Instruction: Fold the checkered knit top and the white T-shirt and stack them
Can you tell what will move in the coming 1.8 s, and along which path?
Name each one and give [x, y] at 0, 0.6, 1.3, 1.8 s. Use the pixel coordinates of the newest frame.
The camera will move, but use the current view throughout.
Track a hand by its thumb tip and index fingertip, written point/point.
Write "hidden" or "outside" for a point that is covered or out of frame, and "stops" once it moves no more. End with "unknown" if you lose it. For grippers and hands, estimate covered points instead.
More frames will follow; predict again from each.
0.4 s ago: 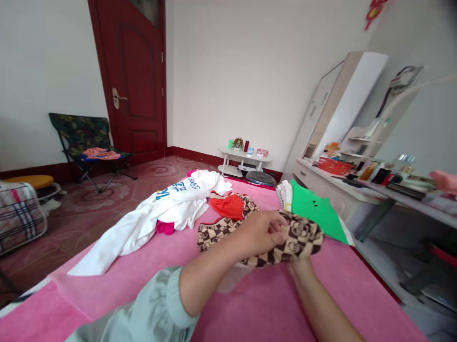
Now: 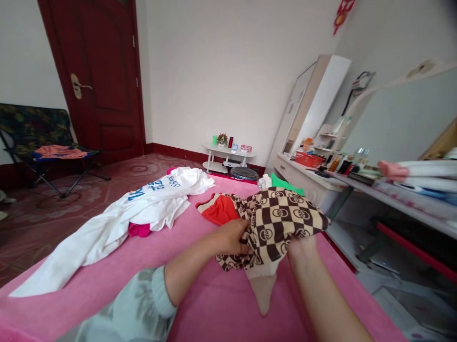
brown checkered and red knit top: [264, 226] [235, 208] [233, 262] [234, 264]
left hand: [247, 252]/[254, 232] [181, 178]/[178, 174] [240, 215]/[244, 209] [237, 224]/[249, 197]

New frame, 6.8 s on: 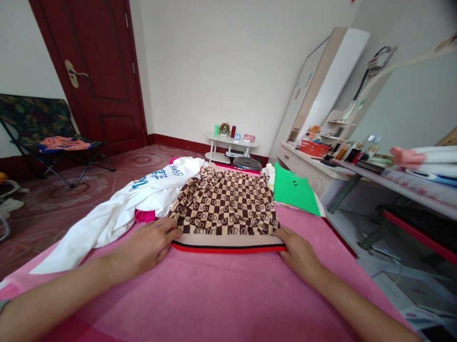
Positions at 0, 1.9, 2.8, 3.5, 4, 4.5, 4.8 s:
brown checkered and red knit top: [227, 209] [236, 228] [233, 223] [230, 223] [222, 220] [221, 220] [228, 222]
right hand: [285, 249]/[272, 239] [265, 186]/[269, 178] [240, 199]/[240, 193] stops

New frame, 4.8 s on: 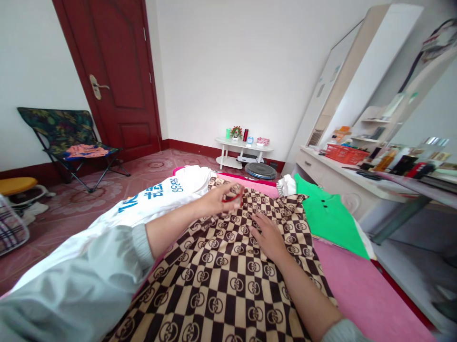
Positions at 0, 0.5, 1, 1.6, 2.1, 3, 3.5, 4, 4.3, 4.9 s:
brown checkered and red knit top: [232, 261] [226, 266] [223, 271] [232, 270] [243, 263] [246, 255] [242, 249] [242, 251] [241, 248] [244, 253]
left hand: [232, 203]/[234, 184] [141, 302]/[143, 283] [144, 324]/[130, 320] [153, 325]/[154, 314] outside [227, 229]/[226, 220] [227, 231]/[227, 224] [227, 231]/[228, 224] [227, 230]/[227, 224] [220, 219]/[216, 215]
right hand: [252, 226]/[251, 217] [255, 224]/[254, 216] [230, 208]/[243, 200] [236, 205]/[231, 200] [252, 202]/[251, 194] [259, 204]/[257, 200] [219, 187]/[216, 178] [223, 197]/[220, 192] [226, 179]/[225, 175] [249, 197]/[245, 194]

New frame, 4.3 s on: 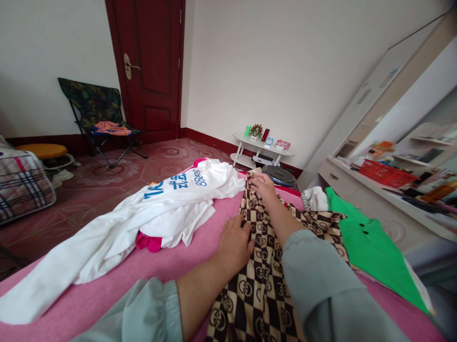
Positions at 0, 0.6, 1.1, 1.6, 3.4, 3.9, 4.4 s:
brown checkered and red knit top: [266, 261] [267, 267] [267, 271] [270, 273] [276, 296] [278, 301] [267, 290]
left hand: [254, 239]/[252, 231] [246, 225]/[241, 219] [234, 218]/[233, 219] [257, 240]/[261, 230] [305, 234]/[294, 215] [293, 216]/[291, 216] [266, 212]/[261, 212]
right hand: [252, 181]/[251, 176] [276, 205]/[271, 201] [276, 209]/[274, 202] [279, 213]/[276, 207] unknown

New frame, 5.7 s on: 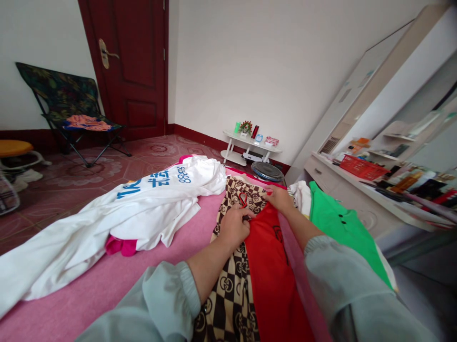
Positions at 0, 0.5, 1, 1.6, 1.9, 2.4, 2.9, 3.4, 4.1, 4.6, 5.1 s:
brown checkered and red knit top: [250, 266] [248, 267] [249, 295] [250, 318] [255, 332] [253, 320] [246, 298] [247, 302] [243, 279] [242, 265] [244, 261]
left hand: [244, 222]/[255, 216] [243, 214]/[245, 200] [245, 215]/[247, 203] [237, 314]/[247, 272] outside [238, 318]/[244, 304] [233, 225]/[238, 225] [208, 257]/[229, 258] [240, 227]/[243, 210] [250, 245]/[253, 235] [250, 244]/[252, 237]
right hand: [268, 196]/[267, 192] [261, 201]/[261, 195] outside outside outside outside outside outside [283, 265]/[273, 256] [278, 207]/[279, 203] [283, 191]/[280, 191]

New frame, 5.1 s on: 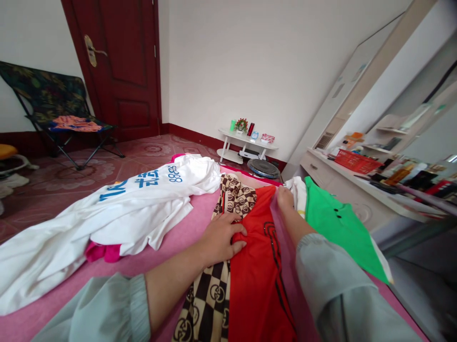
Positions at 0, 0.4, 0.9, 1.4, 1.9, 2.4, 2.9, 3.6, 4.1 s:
brown checkered and red knit top: [239, 261] [239, 262] [237, 264] [237, 265] [238, 266] [238, 268] [236, 264] [236, 267] [236, 280]
left hand: [243, 244]/[246, 236] [244, 242]/[244, 218] [244, 237]/[238, 214] [242, 239]/[239, 215] [239, 231]/[241, 221] [234, 230]/[239, 222] [234, 230]/[239, 222] [235, 230]/[235, 216] [230, 225]/[231, 221]
right hand: [277, 188]/[275, 188] [265, 192]/[265, 189] [239, 188]/[239, 177] [227, 190]/[232, 193] [255, 193]/[253, 194] [240, 203]/[237, 195] [236, 195]/[232, 193] [242, 191]/[243, 187] [244, 200]/[243, 190]

